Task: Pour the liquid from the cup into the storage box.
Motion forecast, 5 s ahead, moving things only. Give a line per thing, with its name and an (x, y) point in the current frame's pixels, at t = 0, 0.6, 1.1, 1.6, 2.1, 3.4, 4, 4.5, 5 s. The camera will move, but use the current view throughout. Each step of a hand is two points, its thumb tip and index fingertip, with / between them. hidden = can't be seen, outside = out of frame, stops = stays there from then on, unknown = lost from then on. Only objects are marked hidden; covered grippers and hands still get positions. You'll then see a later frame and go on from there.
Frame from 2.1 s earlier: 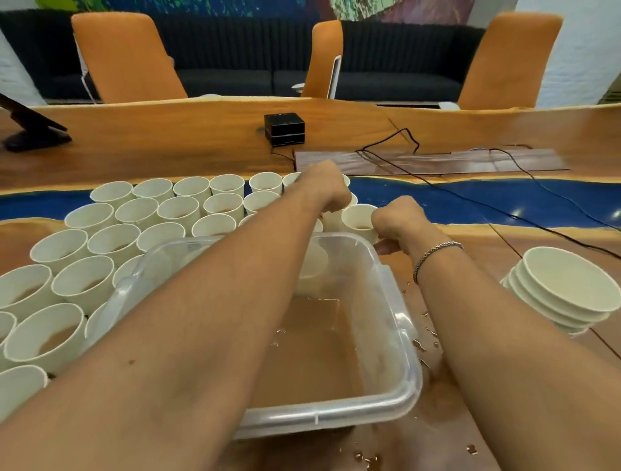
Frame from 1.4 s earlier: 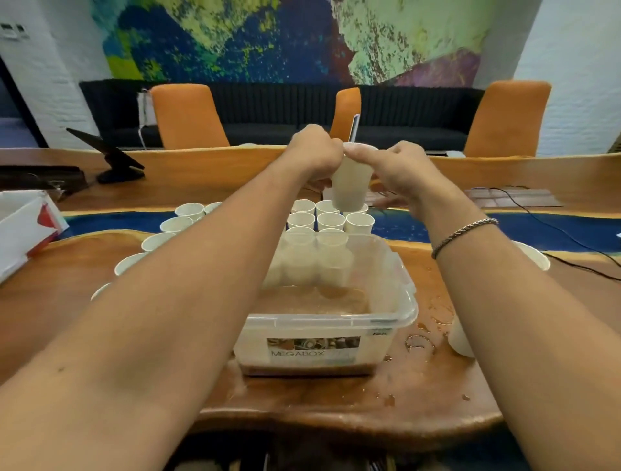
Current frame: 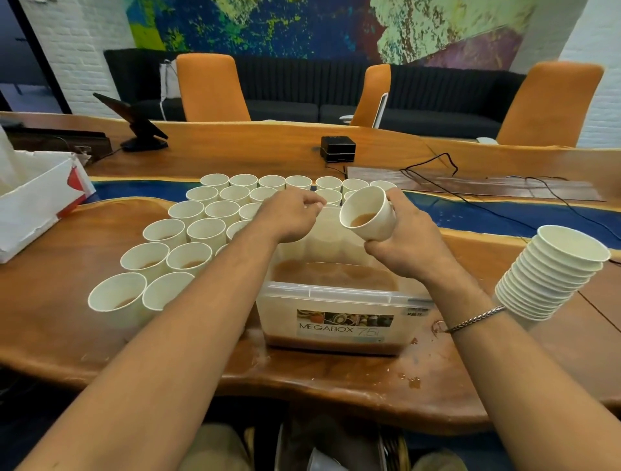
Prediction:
white paper cup: (369, 214) (366, 219) (366, 218) (367, 219) (368, 219) (371, 217) (372, 210) (366, 214) (472, 175)
left hand: (319, 201)/(326, 203) (325, 198)/(323, 210) (321, 181)/(326, 202) (316, 183)/(325, 202) (315, 183)/(325, 202) (316, 185)/(326, 202) (316, 184)/(326, 201) (317, 188)/(327, 202) (430, 129)/(440, 163)
right hand: (364, 243)/(375, 197) (370, 247)/(371, 201) (370, 250)/(372, 201) (374, 248)/(373, 199) (374, 248)/(373, 199) (382, 242)/(377, 189) (381, 237)/(372, 188) (353, 238)/(381, 198) (443, 163)/(503, 129)

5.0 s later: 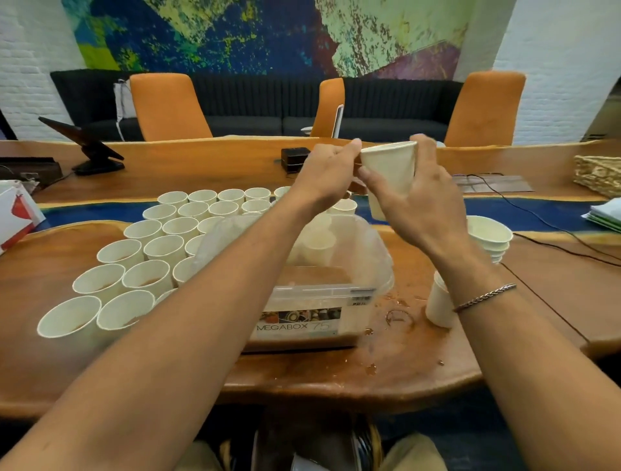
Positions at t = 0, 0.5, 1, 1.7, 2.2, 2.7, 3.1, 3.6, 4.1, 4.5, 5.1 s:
white paper cup: (390, 177) (500, 180) (485, 227) stops
white paper cup: (343, 208) (343, 208) (343, 208) (343, 208) (343, 208) (350, 206) (345, 166) (315, 173) (320, 212) (312, 216) (316, 216)
left hand: (353, 140)/(367, 169) (474, 140)/(473, 175) (444, 157)/(437, 192) (327, 192)/(326, 197) (330, 187)/(329, 189) (332, 183)/(328, 185) (331, 138)/(328, 150) (296, 145)/(297, 150) (266, 190)/(270, 213) (260, 207)/(267, 223) (263, 193)/(274, 211)
right hand: (363, 168)/(411, 137) (474, 173)/(519, 145) (464, 160)/(501, 141) (356, 193)/(364, 198) (351, 215)/(354, 218) (362, 205)/(362, 205) (363, 154)/(359, 157) (300, 187)/(325, 176) (303, 232)/(321, 196) (314, 244)/(318, 205) (319, 242)/(323, 199)

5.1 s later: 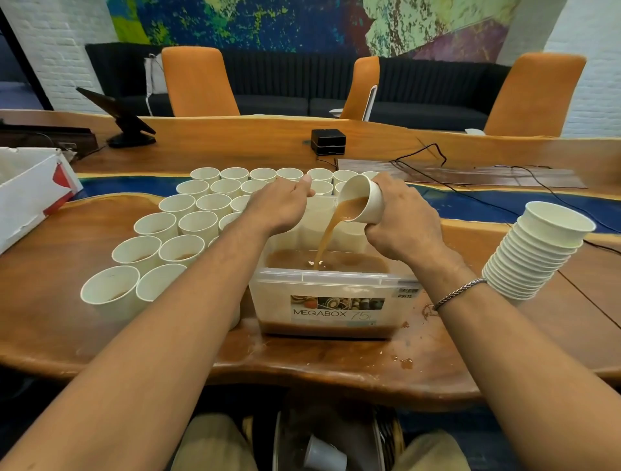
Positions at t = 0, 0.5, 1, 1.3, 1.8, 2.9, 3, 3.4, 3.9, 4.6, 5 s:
white paper cup: (361, 199) (363, 199) (363, 199) (363, 199) (366, 186) (376, 179) (394, 167) (517, 137) (596, 172) (558, 222) (558, 222)
left hand: (306, 172)/(314, 192) (304, 176)/(313, 191) (303, 184)/(316, 190) (304, 183)/(316, 189) (302, 183)/(316, 189) (330, 135)/(349, 164) (350, 123)/(373, 151) (506, 73)/(493, 96) (588, 134)/(581, 134) (428, 124)/(425, 149) (370, 156)/(367, 161)
right hand: (362, 227)/(370, 181) (371, 227)/(374, 178) (373, 227)/(373, 178) (373, 226)/(373, 176) (375, 215)/(371, 163) (357, 183)/(393, 158) (379, 166)/(410, 145) (494, 143)/(561, 87) (563, 179)/outside (444, 108)/(453, 103) (396, 158)/(400, 160)

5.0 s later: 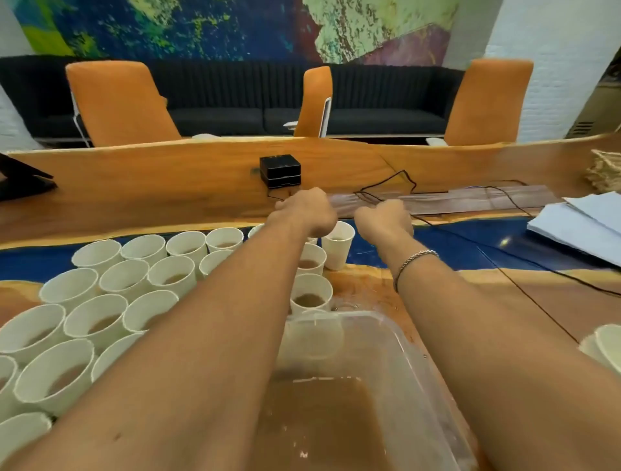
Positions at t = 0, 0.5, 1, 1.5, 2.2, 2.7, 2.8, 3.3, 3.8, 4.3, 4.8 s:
white paper cup: (338, 245) (337, 245) (346, 215) (326, 213) (313, 369) (299, 372) (300, 374) (310, 368) (316, 365) (315, 364) (316, 371)
left hand: (327, 214)/(326, 217) (328, 206)/(333, 211) (324, 184)/(318, 199) (296, 159)/(301, 175) (239, 291)/(256, 323) (226, 336)/(240, 311) (226, 337)/(241, 309) (232, 336)/(243, 311) (227, 339)/(241, 312) (228, 328)/(239, 350) (226, 328)/(237, 350)
right hand: (363, 217)/(369, 216) (353, 236)/(360, 236) (364, 200)/(377, 200) (354, 169)/(367, 165) (268, 406)/(311, 302) (280, 433)/(300, 348) (284, 434)/(303, 343) (315, 411)/(316, 331) (318, 403)/(323, 323) (327, 397)/(326, 321) (332, 402)/(326, 324)

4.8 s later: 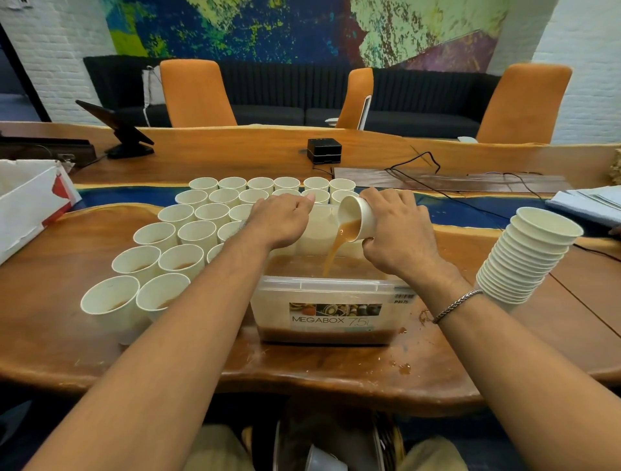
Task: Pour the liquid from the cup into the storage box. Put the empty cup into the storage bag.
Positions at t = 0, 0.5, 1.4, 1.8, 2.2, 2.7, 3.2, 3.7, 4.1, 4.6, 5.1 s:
white paper cup: (356, 218) (357, 216) (372, 193) (554, 154) (601, 174) (563, 222) (536, 225) (450, 397) (345, 422) (328, 445) outside
stack of white paper cups: (520, 263) (520, 263) (520, 263) (520, 263) (520, 263) (552, 271) (529, 293) outside (347, 456) (327, 453) outside
left hand: (310, 190)/(309, 216) (308, 191)/(307, 213) (337, 146)/(343, 178) (526, 100)/(537, 131) (571, 129)/(570, 154) (549, 199)/(531, 206) (506, 214)/(497, 216) (445, 387)/(457, 379) (338, 444)/(343, 411) (313, 446)/(310, 421) (315, 466)/(311, 464)
right hand: (363, 239)/(363, 195) (365, 235)/(361, 192) (356, 217)/(382, 169) (503, 156)/(554, 115) (546, 178)/(595, 143) (495, 296)/(518, 254) (455, 313)/(479, 280) outside/(418, 424) outside/(354, 424) (337, 418)/(326, 432) (319, 437)/(308, 466)

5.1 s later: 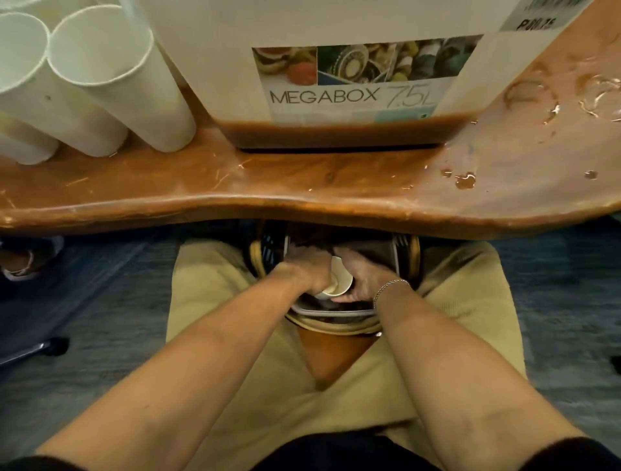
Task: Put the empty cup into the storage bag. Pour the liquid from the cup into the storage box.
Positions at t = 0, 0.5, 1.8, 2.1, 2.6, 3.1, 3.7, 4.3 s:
white paper cup: (338, 277) (321, 283) (316, 275) stops
stack of white paper cups: (336, 280) (320, 285) (316, 276) stops
left hand: (328, 273)/(324, 271) (316, 270)/(314, 267) (406, 271)/(396, 276) unknown
right hand: (332, 248)/(321, 271) (322, 264)/(313, 280) (400, 285)/(403, 266) unknown

